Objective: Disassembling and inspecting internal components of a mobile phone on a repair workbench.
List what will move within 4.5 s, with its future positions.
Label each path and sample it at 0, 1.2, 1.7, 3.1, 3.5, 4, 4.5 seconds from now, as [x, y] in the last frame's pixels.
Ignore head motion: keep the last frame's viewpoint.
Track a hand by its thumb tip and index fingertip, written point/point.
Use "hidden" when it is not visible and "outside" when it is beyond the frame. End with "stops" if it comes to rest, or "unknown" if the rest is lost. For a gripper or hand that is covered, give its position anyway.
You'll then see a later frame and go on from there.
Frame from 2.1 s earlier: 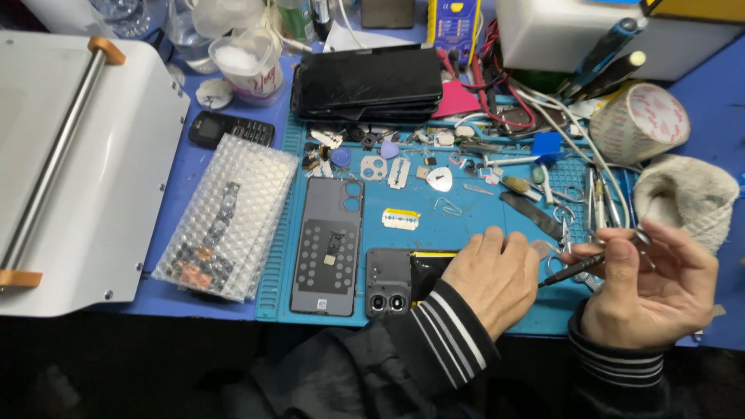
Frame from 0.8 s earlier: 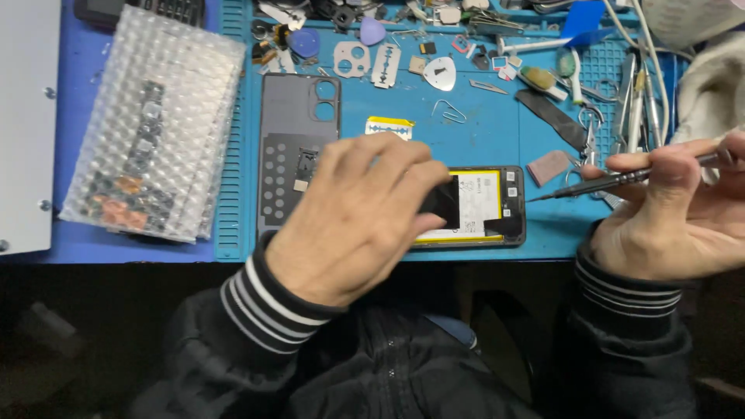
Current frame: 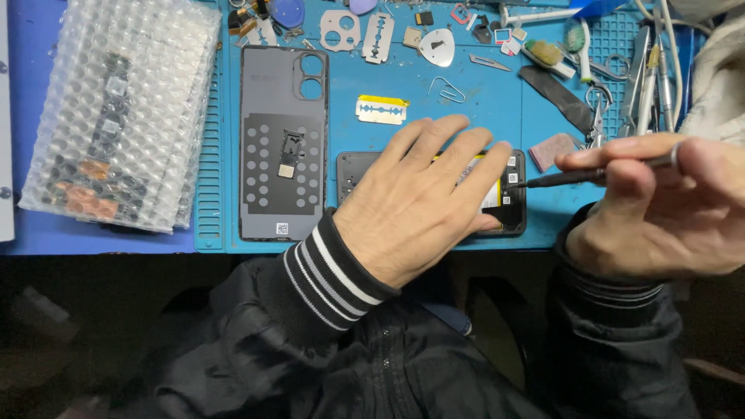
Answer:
black precision screwdriver: [596, 173] [584, 173] [587, 179] [587, 175] [607, 173] [625, 170] [625, 169]
left hand: [497, 221]/[502, 143] [548, 194]/[536, 169] [512, 163]/[510, 171] [512, 167]/[507, 183] [515, 169]/[510, 183] [524, 169]/[512, 176] [527, 170]/[517, 173]
right hand: [635, 161]/[706, 146] [610, 164]/[643, 129] [621, 175]/[655, 133] [598, 180]/[658, 127] [644, 162]/[728, 120] [676, 138]/[672, 131] [670, 139]/[672, 131]

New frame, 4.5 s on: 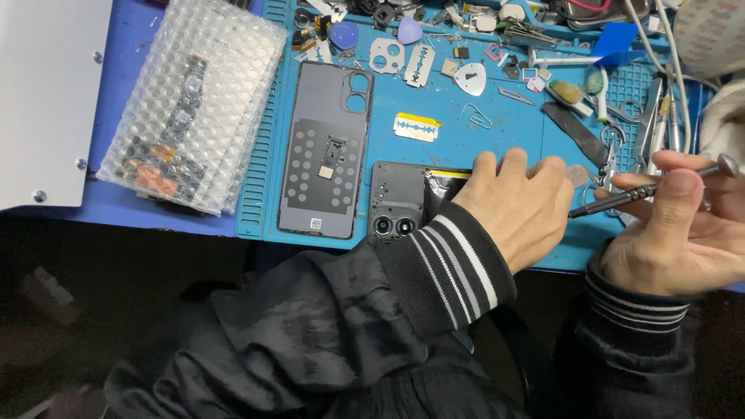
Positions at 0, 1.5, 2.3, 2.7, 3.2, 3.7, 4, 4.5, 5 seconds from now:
black precision screwdriver: [640, 192] [632, 202] [648, 199] [618, 203] [608, 226] [616, 219] [609, 211] [590, 211] [605, 205]
left hand: [548, 188]/[538, 190] [327, 132]/[327, 130] [355, 146]/[369, 118] [491, 241]/[510, 161] [498, 245]/[517, 173] [504, 245]/[520, 180] [504, 247]/[520, 179] [584, 230]/[561, 202] [531, 200]/[550, 194]
right hand: [683, 167]/[685, 161] [685, 173]/[673, 164] [692, 170]/[681, 175] [651, 190]/[724, 178] [629, 235]/[707, 233] [647, 225]/[720, 214] [635, 213]/[698, 202] [612, 205]/[671, 198] [655, 196]/[672, 166]

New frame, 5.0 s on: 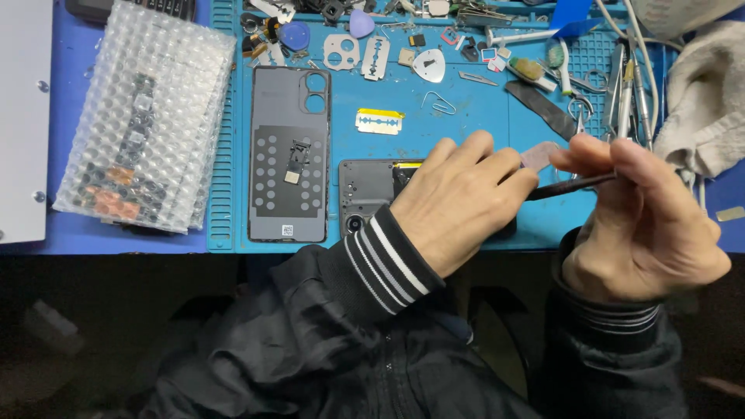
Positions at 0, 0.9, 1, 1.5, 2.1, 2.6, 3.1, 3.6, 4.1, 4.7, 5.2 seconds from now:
black precision screwdriver: [570, 186] [564, 200] [570, 192] [581, 192] [577, 190] [588, 188] [616, 174] [607, 174] [611, 175] [603, 176] [610, 190]
opened phone with exposed battery: [424, 199] [419, 200] [419, 199] [418, 200] [417, 199] [418, 199] [418, 202] [437, 197] [437, 197] [430, 192] [435, 186]
left hand: [501, 189]/[518, 180] [513, 195]/[509, 184] [511, 195]/[506, 185] [506, 201]/[505, 186] [504, 197]/[503, 182] [507, 196]/[499, 189] [517, 185]/[513, 178] [298, 138]/[296, 132] [288, 138]/[293, 123] [482, 232]/[496, 153] [486, 222]/[511, 140]
right hand: [618, 172]/[628, 141] [574, 195]/[623, 173] [592, 180]/[611, 148] [583, 198]/[612, 158] [601, 180]/[624, 152] [626, 181]/[683, 149] [673, 148]/[720, 118] [678, 141]/[655, 120] [675, 142]/[657, 121] [642, 160]/[703, 134] [651, 176]/[709, 145]

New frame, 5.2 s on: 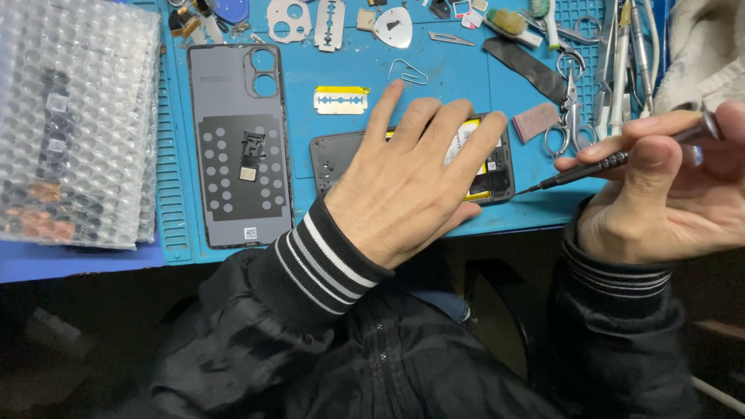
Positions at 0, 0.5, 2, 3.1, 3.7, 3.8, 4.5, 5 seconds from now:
black precision screwdriver: [611, 161] [610, 161] [573, 190] [591, 180] [597, 181] [596, 189] [596, 172] [641, 159]
left hand: [472, 204]/[494, 110] [473, 210]/[495, 116] [556, 221]/[530, 172] [528, 167]/[516, 178] [531, 171]/[518, 172] [532, 170]/[521, 171] [531, 168]/[518, 169] [532, 173]/[519, 179]
right hand: [660, 142]/[734, 101] [658, 146]/[732, 103] [603, 175]/[649, 168] [632, 157]/[685, 134] [642, 178]/[690, 142] [631, 175]/[695, 159] [620, 155]/[685, 126] [712, 133]/[707, 96]

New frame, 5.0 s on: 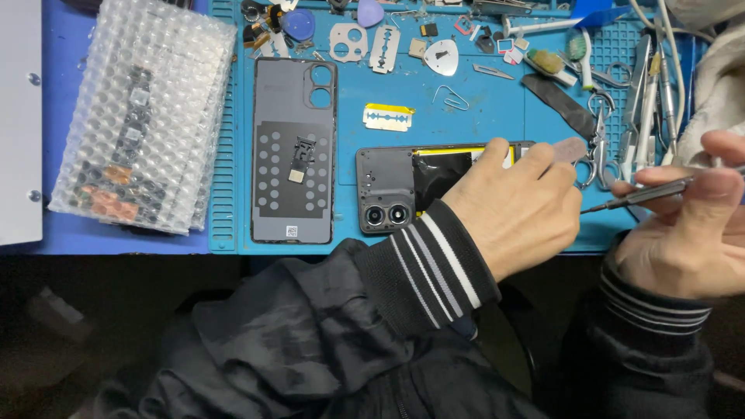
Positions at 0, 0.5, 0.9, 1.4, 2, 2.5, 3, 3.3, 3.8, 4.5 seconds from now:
black precision screwdriver: [663, 190] [657, 177] [638, 186] [635, 184] [621, 189] [611, 195] [609, 215] [612, 202] stops
opened phone with exposed battery: [447, 186] [447, 188] [448, 193] [448, 193] [449, 184] [446, 188] [445, 189] [445, 188] [444, 187] [453, 169]
left hand: [561, 194]/[548, 199] [562, 204]/[552, 202] [357, 141]/[358, 132] [275, 140]/[279, 137] [477, 215]/[493, 167] [481, 213]/[487, 178] [478, 215]/[485, 174] [476, 216]/[488, 171] [478, 214]/[487, 171] [562, 218]/[606, 171]
right hand: [732, 169]/[726, 137] [701, 154]/[710, 139] [698, 160]/[689, 139] [691, 158]/[679, 134] [628, 177]/[733, 145] [615, 185]/[702, 162] [615, 213]/[701, 193] [628, 194]/[714, 167] [625, 199]/[708, 174] [598, 187]/[650, 188]

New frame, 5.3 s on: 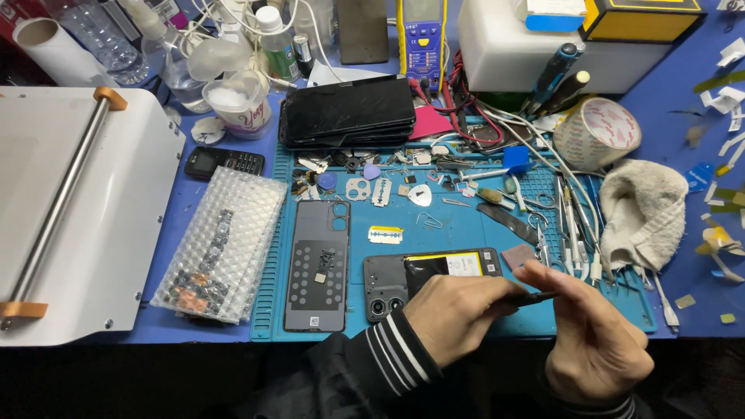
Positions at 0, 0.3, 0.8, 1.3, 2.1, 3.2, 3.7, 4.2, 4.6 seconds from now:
black precision screwdriver: [536, 298] [518, 304] [531, 294] [531, 293] [532, 298] [563, 279] [571, 284] [571, 286] [554, 287]
left hand: [499, 311]/[516, 294] [513, 328]/[514, 284] [495, 298]/[496, 294] [488, 297]/[496, 292] [500, 294]/[494, 294] [509, 297]/[503, 295] [422, 255]/[421, 249] [328, 261]/[323, 261] [347, 255]/[343, 243]
right hand: [558, 293]/[556, 273] [527, 300]/[537, 274] [560, 285]/[559, 265] [547, 279]/[573, 265] [557, 290]/[578, 281] [587, 256]/[616, 239] [600, 261]/[620, 240] [600, 263]/[598, 249] [585, 275]/[609, 254]

